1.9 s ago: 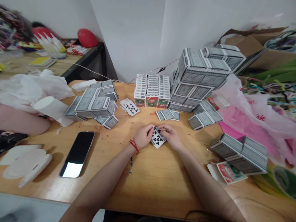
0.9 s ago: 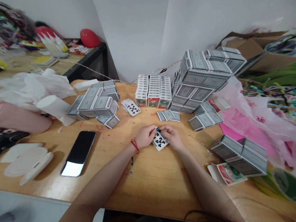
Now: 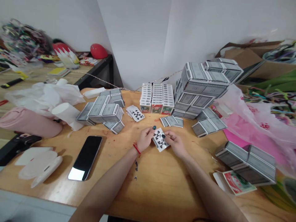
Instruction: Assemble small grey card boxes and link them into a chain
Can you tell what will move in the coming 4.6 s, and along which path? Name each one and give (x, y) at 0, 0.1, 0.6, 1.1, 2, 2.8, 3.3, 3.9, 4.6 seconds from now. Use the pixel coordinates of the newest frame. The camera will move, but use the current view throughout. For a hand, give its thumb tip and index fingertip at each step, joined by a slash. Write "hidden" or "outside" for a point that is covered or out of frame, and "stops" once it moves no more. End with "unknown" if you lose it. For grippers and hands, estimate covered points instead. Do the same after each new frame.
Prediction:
left hand: (155, 129)/(153, 136) (154, 130)/(154, 136) (156, 133)/(158, 130) (156, 134)/(157, 132) (156, 136)/(158, 134) (154, 135)/(157, 136) (159, 134)/(158, 139) (159, 135)/(159, 139) (159, 135)/(158, 134)
right hand: (164, 137)/(163, 137) (166, 135)/(165, 134) (166, 135)/(165, 128) (166, 135)/(166, 133) (167, 137)/(164, 134) (166, 138)/(163, 138) (165, 144)/(160, 141) (163, 139)/(164, 144) (165, 137)/(162, 138)

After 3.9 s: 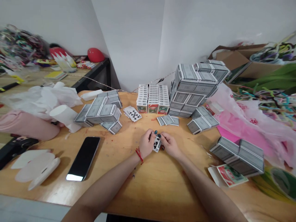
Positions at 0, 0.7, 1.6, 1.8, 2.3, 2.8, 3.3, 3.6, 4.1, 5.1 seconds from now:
ten of clubs playing cards: (157, 142) (156, 138) (160, 136) (159, 136) (158, 135) (157, 135) (158, 133) (160, 135) stops
left hand: (155, 134)/(155, 138) (155, 133)/(155, 132) (154, 135)/(158, 133) (156, 136)/(158, 135) (157, 136)/(155, 137) (156, 135)/(156, 135) (153, 134)/(154, 132) (155, 136)/(157, 135) (151, 138)/(156, 133) (153, 138)/(159, 134)
right hand: (159, 137)/(160, 142) (161, 135)/(159, 136) (166, 134)/(162, 133) (163, 135)/(162, 134) (162, 138)/(159, 134) (161, 138)/(158, 134) (164, 136)/(162, 132) (164, 136)/(163, 134) (165, 137)/(162, 133) (166, 137)/(163, 133)

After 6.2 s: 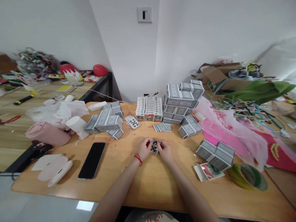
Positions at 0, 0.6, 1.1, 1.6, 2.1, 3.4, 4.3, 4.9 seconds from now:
ten of clubs playing cards: (154, 147) (155, 148) (155, 147) (155, 146) (155, 147) (152, 153) (156, 151) (156, 147)
left hand: (152, 142)/(153, 142) (151, 142)/(151, 144) (152, 142)/(151, 143) (152, 143)/(154, 138) (152, 143)/(154, 138) (148, 146)/(152, 145) (148, 146)/(150, 147) (155, 145)/(156, 146)
right hand: (157, 143)/(157, 144) (158, 145)/(155, 145) (160, 146)/(156, 143) (158, 142)/(157, 143) (159, 144)/(157, 143) (156, 148)/(158, 151) (161, 146)/(163, 152) (160, 143)/(159, 145)

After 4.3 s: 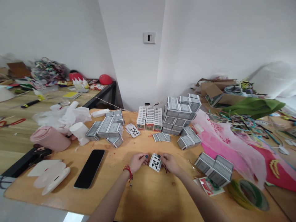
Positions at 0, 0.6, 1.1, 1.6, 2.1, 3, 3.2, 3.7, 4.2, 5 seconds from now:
ten of clubs playing cards: (155, 162) (156, 158) (158, 147) (156, 142) (157, 142) (158, 142) (158, 142) (157, 146) stops
left hand: (147, 157)/(149, 158) (154, 155)/(155, 157) (154, 148)/(154, 147) (153, 139)/(154, 139) (154, 142)/(154, 141) (156, 149)/(159, 144) (155, 149)/(157, 147) (154, 153)/(155, 152) (155, 152)/(157, 150) (154, 150)/(154, 149)
right hand: (160, 157)/(162, 163) (159, 154)/(158, 155) (160, 143)/(160, 144) (157, 143)/(156, 138) (159, 141)/(160, 136) unknown

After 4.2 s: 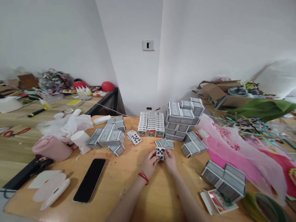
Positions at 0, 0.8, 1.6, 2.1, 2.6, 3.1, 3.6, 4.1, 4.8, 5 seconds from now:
left hand: (158, 160)/(160, 158) (157, 158)/(157, 157) (158, 163)/(155, 151) (156, 161)/(154, 153) (158, 164)/(156, 154) (158, 164)/(156, 154) (155, 156)/(155, 151) (155, 152)/(155, 151) (155, 155)/(155, 152) (155, 156)/(155, 154)

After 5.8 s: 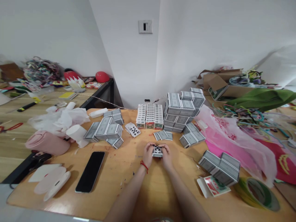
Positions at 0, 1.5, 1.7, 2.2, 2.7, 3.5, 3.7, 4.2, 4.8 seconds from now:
ten of clubs playing cards: (157, 151) (154, 145) (155, 145) (155, 145) (155, 150) (156, 151) (156, 152) (155, 151) (158, 149)
right hand: (162, 148)/(159, 148) (153, 141)/(154, 141) (153, 141)/(154, 141) (156, 140)/(156, 141) (157, 146)/(156, 146) (159, 150)/(157, 149) (159, 152)/(157, 149) (158, 151)/(157, 150) (162, 150)/(159, 147)

